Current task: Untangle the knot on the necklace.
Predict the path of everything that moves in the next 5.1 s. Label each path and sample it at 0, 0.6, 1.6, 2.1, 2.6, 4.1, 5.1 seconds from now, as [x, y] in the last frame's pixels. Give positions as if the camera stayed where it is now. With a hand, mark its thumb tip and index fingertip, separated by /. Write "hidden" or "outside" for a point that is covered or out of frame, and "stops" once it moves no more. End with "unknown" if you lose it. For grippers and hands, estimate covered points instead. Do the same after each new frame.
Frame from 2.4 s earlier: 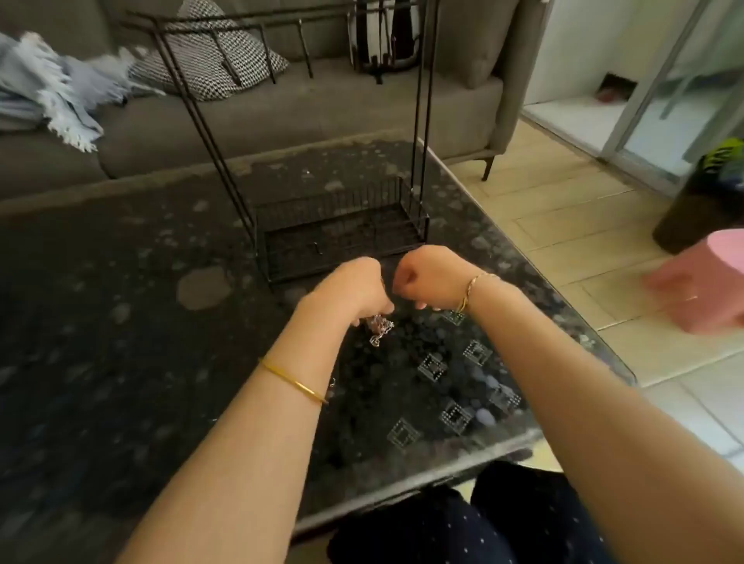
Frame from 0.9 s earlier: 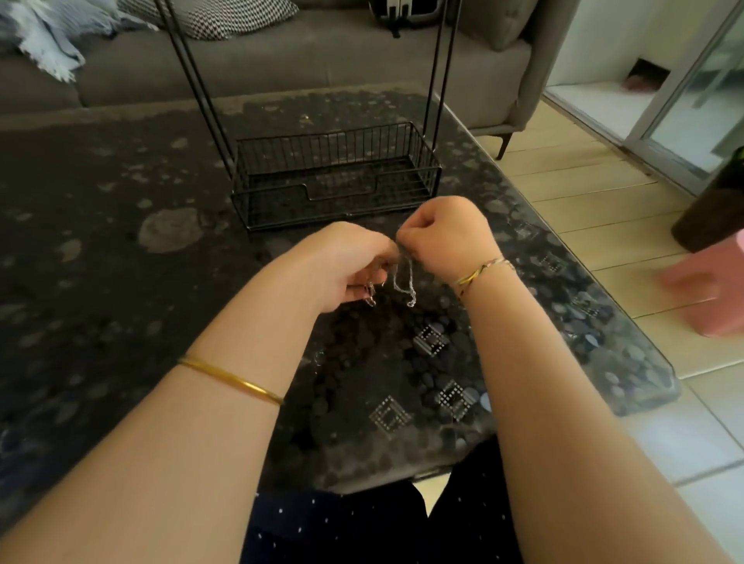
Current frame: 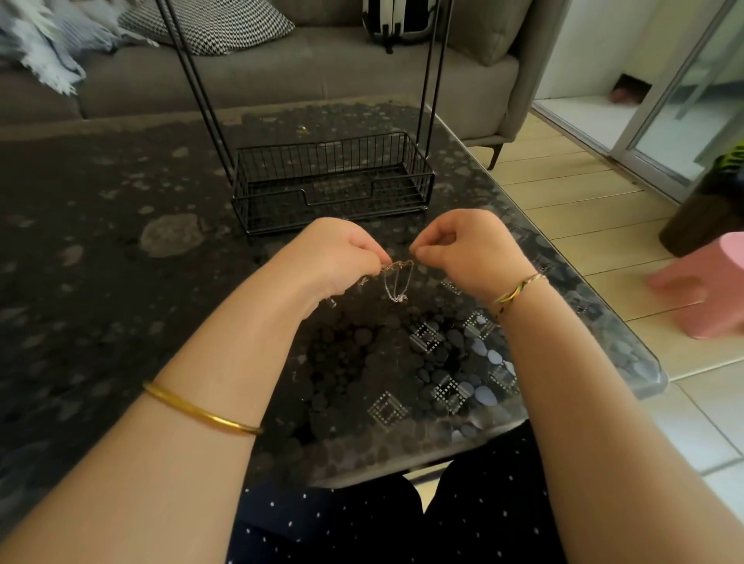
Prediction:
tangled silver chain necklace: [395, 277] [380, 263] [367, 258] [367, 262] [374, 258] [378, 256] [362, 244]
left hand: [381, 258]/[401, 256] [369, 232]/[382, 236] [369, 226]/[375, 244] [369, 224]/[378, 233] [361, 232]/[379, 226] [365, 218]/[379, 222] [319, 209]/[343, 215]
right hand: [415, 246]/[410, 250] [412, 226]/[407, 215] [390, 228]/[388, 236] [403, 224]/[402, 225] [413, 216]/[409, 227] [389, 231]/[389, 235] [412, 236]/[411, 232]

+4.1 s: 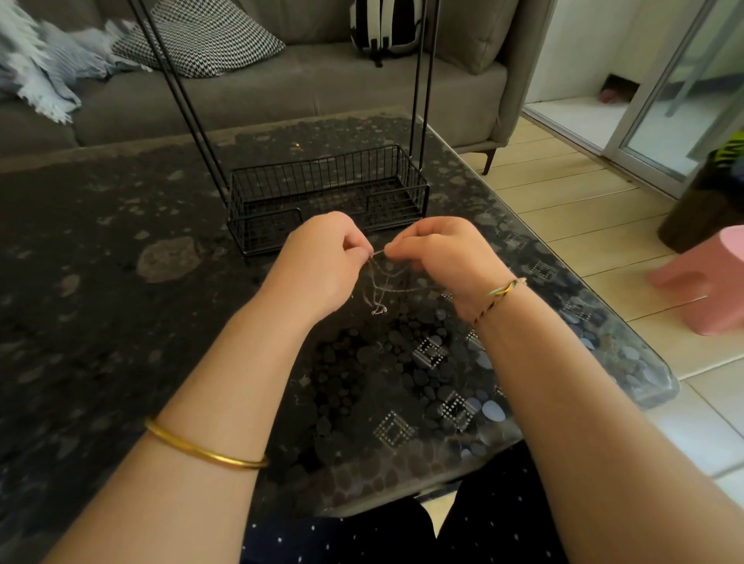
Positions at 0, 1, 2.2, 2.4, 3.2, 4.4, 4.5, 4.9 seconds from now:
tangled silver chain necklace: [377, 274] [360, 262] [366, 266] [365, 267] [373, 266] stops
left hand: [361, 236]/[376, 239] [315, 230]/[339, 234] [341, 231]/[366, 239] [344, 234]/[368, 242] [345, 227]/[372, 231] [349, 234]/[361, 226] [351, 234]/[361, 226] [351, 230]/[367, 236]
right hand: [386, 249]/[386, 252] [410, 251]/[408, 248] [373, 244]/[374, 248] [380, 241]/[379, 244] [386, 238]/[383, 247] [373, 257]/[369, 242] [373, 251]/[371, 239] [396, 250]/[386, 239]

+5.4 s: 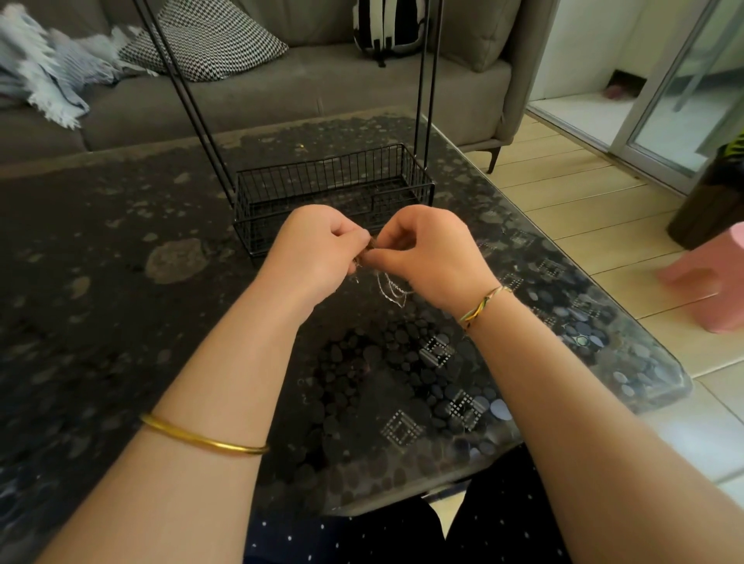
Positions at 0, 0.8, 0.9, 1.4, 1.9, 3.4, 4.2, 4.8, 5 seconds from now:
tangled silver chain necklace: [384, 279] [375, 284] [377, 290] [389, 273] [377, 267] [375, 265] [374, 264] [383, 259] [384, 258]
left hand: [361, 226]/[370, 249] [348, 225]/[373, 231] [348, 222]/[372, 227] [366, 234]/[378, 239] [355, 236]/[378, 239] [358, 228]/[371, 227] [358, 219]/[372, 219] [361, 229]/[372, 233] [358, 231]/[375, 237]
right hand: [358, 254]/[375, 251] [367, 272]/[370, 252] [356, 268]/[368, 253] [388, 232]/[384, 249] [382, 220]/[388, 251] [379, 242]/[384, 252] [373, 248]/[372, 251] [390, 232]/[387, 237] [392, 231]/[388, 239]

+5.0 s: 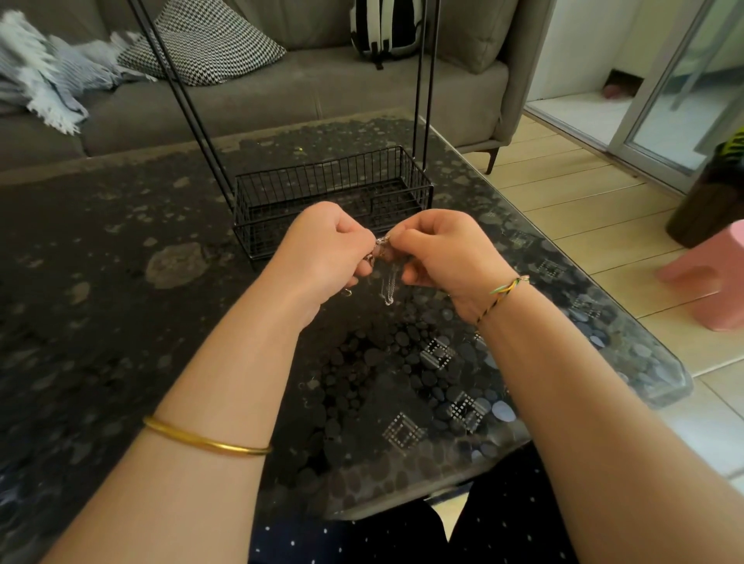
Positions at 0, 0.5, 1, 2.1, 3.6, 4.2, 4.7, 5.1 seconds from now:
tangled silver chain necklace: [384, 261] [380, 267] [380, 269] [374, 271] [374, 255] [375, 262] [374, 260] [368, 264]
left hand: [358, 234]/[374, 240] [367, 243]/[376, 252] [362, 236]/[375, 252] [363, 236]/[374, 256] [352, 219]/[371, 231] [351, 228]/[375, 233] [369, 237]/[373, 235] [342, 203]/[361, 244]
right hand: [392, 233]/[388, 242] [388, 235]/[383, 244] [393, 246]/[385, 238] [384, 234]/[381, 242] [393, 249]/[394, 259] [405, 242]/[403, 255] [414, 243]/[416, 240] [410, 245]/[412, 244]

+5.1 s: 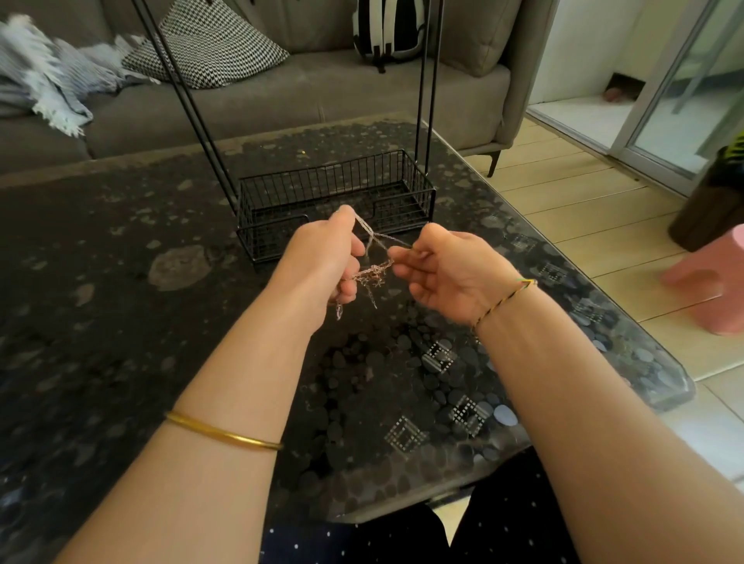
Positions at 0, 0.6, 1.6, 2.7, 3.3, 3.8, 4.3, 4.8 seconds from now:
tangled silver chain necklace: [371, 267] [374, 266] [361, 269] [375, 266] [394, 251] [403, 261] [390, 270] [384, 263]
left hand: [345, 207]/[364, 248] [333, 185]/[386, 228] [316, 208]/[361, 243] [328, 219]/[346, 205] [327, 214]/[351, 219] [407, 286]/[387, 247] [408, 260]/[404, 262] [384, 248]/[385, 243]
right hand: [413, 249]/[414, 247] [407, 250]/[406, 252] [417, 234]/[416, 230] [410, 270]/[393, 235] [419, 252]/[411, 257] [407, 229]/[401, 229] [400, 233]/[397, 232] [403, 236]/[401, 235]

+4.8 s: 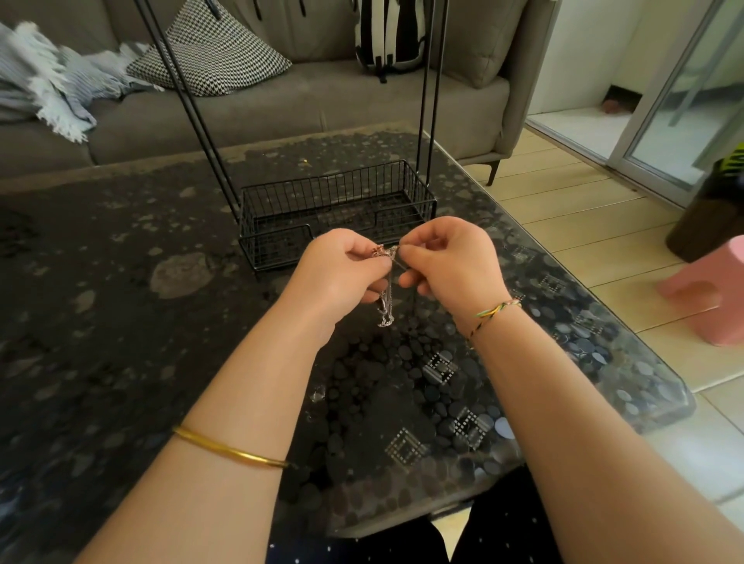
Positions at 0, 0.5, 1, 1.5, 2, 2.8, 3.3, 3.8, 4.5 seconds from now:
tangled silver chain necklace: [386, 273] [382, 265] [371, 268] [377, 272] [364, 264] [368, 265] [382, 283] stops
left hand: [385, 258]/[387, 254] [374, 249]/[365, 243] [355, 247]/[354, 232] [363, 260]/[376, 255] [346, 243]/[360, 238] [354, 241]/[365, 238] [381, 263]/[381, 249] [374, 261]/[382, 262] [379, 266]/[381, 249]
right hand: [405, 247]/[402, 246] [408, 258]/[411, 256] [413, 263]/[413, 249] [415, 266]/[393, 266] [379, 283]/[385, 258] [378, 251]/[381, 273] [389, 255]/[390, 259] [392, 256]/[392, 261] [390, 261]/[392, 267]

